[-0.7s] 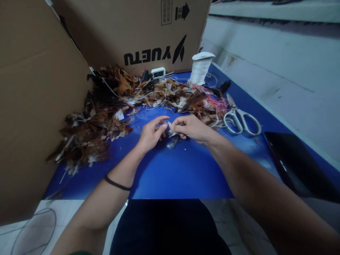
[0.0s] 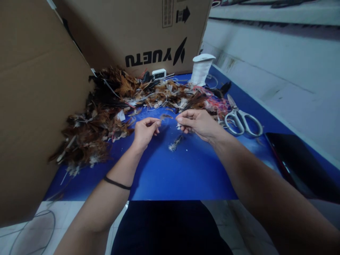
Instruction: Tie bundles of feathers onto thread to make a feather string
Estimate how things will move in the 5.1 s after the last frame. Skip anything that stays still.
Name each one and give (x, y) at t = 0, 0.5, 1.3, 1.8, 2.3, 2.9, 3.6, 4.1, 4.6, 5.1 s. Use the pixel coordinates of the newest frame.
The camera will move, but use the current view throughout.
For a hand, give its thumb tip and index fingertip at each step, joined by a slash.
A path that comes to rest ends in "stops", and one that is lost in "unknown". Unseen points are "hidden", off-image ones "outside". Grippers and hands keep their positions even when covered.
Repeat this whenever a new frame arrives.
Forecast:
small bundle of brown feathers: (165, 117) (168, 120) (162, 118) (159, 117) (165, 119) (168, 122) (168, 122) (170, 124) (168, 123) (164, 119)
left hand: (162, 121)/(160, 123) (170, 126)/(169, 129) (166, 123)/(164, 126) (163, 120)/(161, 125) (167, 126)/(166, 128) (169, 127)/(167, 131) (168, 130)/(169, 133) (171, 132)/(170, 134) (171, 128)/(167, 132) (164, 120)/(161, 125)
right hand: (175, 121)/(178, 121) (173, 121)/(173, 119) (176, 124)/(176, 121) (178, 135)/(181, 136) (182, 122)/(182, 123) (175, 125)/(172, 127) (176, 123)/(172, 124) (177, 124)/(174, 129) (176, 122)/(172, 123) (185, 121)/(181, 122)

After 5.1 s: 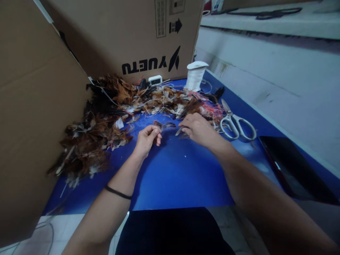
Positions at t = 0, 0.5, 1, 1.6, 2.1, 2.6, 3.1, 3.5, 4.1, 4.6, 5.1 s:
small bundle of brown feathers: (162, 127) (161, 123) (162, 126) (171, 131) (174, 134) (176, 137) (174, 133) (169, 129) (166, 123) (166, 125) (167, 126)
left hand: (162, 129)/(159, 133) (160, 126)/(158, 132) (160, 127)/(160, 132) (163, 134)/(165, 133) (166, 136)/(169, 135) (167, 139)/(171, 136) (166, 135)/(169, 135) (163, 130)/(164, 133) (164, 128)/(162, 133) (165, 129)/(163, 133) (166, 130)/(165, 136)
right hand: (182, 128)/(179, 128) (180, 127)/(180, 129) (174, 127)/(175, 124) (177, 127)/(176, 130) (178, 133)/(177, 136) (180, 136)/(178, 139) (178, 132)/(175, 131) (185, 116)/(184, 119) (177, 126)/(173, 129) (176, 128)/(172, 131) (175, 129)/(172, 131)

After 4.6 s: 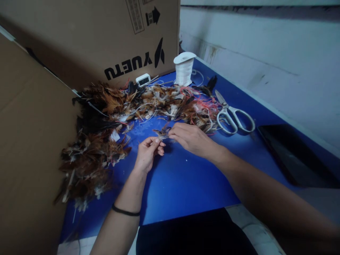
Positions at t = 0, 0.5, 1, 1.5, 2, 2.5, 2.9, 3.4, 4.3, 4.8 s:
small bundle of brown feathers: (162, 134) (163, 135) (164, 136) (169, 144) (172, 145) (171, 143) (166, 142) (147, 131) (158, 134) (172, 146)
left hand: (162, 139)/(161, 142) (163, 140)/(162, 144) (162, 141)/(162, 145) (166, 144)/(167, 150) (169, 145)/(168, 151) (167, 145)/(167, 150) (163, 145)/(163, 147) (153, 136)/(150, 139) (162, 142)/(161, 147) (163, 144)/(165, 146)
right hand: (172, 137)/(169, 139) (171, 138)/(169, 139) (173, 130)/(170, 126) (171, 135)/(171, 139) (171, 137)/(172, 141) (171, 132)/(171, 134) (179, 120)/(179, 122) (183, 136)/(184, 139) (171, 134)/(171, 127) (173, 131)/(175, 123)

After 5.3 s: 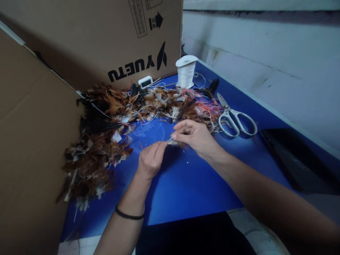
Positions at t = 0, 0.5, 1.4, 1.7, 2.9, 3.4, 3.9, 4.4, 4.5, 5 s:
small bundle of brown feathers: (174, 143) (173, 143) (173, 143) (173, 142) (119, 128) (122, 129) (142, 130) (148, 127) stops
length of pink thread: hidden hidden hidden hidden hidden hidden hidden (213, 109) (214, 110) (204, 119)
left hand: (163, 149)/(167, 143) (163, 148)/(167, 142) (163, 148)/(167, 142) (164, 148)/(168, 142) (127, 135)/(125, 139) (129, 135)/(128, 138) (146, 136)/(147, 138) (151, 135)/(150, 137) stops
right hand: (172, 136)/(175, 129) (172, 138)/(175, 132) (169, 138)/(176, 133) (169, 138)/(175, 133) (173, 138)/(169, 137) (161, 164)/(161, 166) (212, 131)/(208, 131) (229, 115)/(230, 109) (225, 113)/(224, 109) (202, 131)/(204, 134)

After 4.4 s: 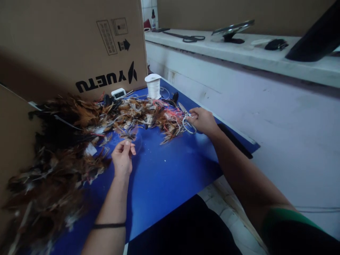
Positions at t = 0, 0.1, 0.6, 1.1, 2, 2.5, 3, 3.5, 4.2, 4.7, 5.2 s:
small bundle of brown feathers: (126, 135) (127, 135) (129, 135) (129, 138) (129, 139) (87, 141) (56, 155) (123, 141) (125, 139) (127, 140) (130, 141)
length of pink thread: (178, 115) (179, 115) (173, 123) (142, 145) (144, 140) (137, 130) (134, 130) (145, 135) (148, 142) (148, 143) (155, 149)
left hand: (131, 142)/(130, 144) (131, 141)/(130, 143) (132, 141)/(131, 144) (135, 145)/(135, 147) (135, 146)/(132, 150) (101, 145)/(99, 147) (77, 153)/(72, 157) (130, 147)/(128, 151) (132, 148)/(130, 150) stops
right hand: (189, 118)/(189, 114) (185, 117)/(185, 114) (173, 132)/(174, 135) (142, 145)/(142, 145) (153, 136)/(149, 133) (168, 118)/(165, 119) (172, 119)/(167, 117) (141, 154)/(135, 136) (146, 134)/(145, 142) (148, 134)/(144, 135) (144, 142)/(147, 146)

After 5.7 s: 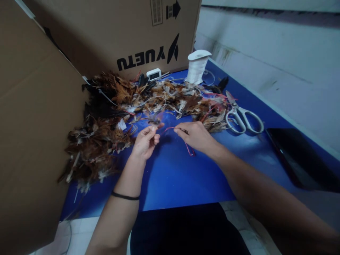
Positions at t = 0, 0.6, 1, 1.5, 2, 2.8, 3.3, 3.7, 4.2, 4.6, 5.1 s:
small bundle of brown feathers: (155, 121) (164, 125) (157, 122) (152, 120) (153, 121) (167, 126) (161, 124) (168, 127) stops
length of pink thread: (185, 142) (186, 143) (180, 122) (181, 119) (187, 117) (187, 124) (180, 133) (174, 146) (189, 149) stops
left hand: (159, 129)/(154, 131) (167, 133)/(163, 135) (160, 131)/(157, 133) (156, 129)/(153, 131) (155, 127)/(152, 130) (169, 134)/(167, 135) (162, 130)/(161, 133) (167, 132)/(165, 134) stops
right hand: (176, 130)/(174, 134) (177, 128)/(175, 132) (187, 121)/(185, 125) (191, 118)/(189, 121) (192, 115)/(188, 116) (186, 114)/(184, 117) (187, 123)/(183, 112) (172, 135)/(169, 130) (171, 132)/(170, 134) stops

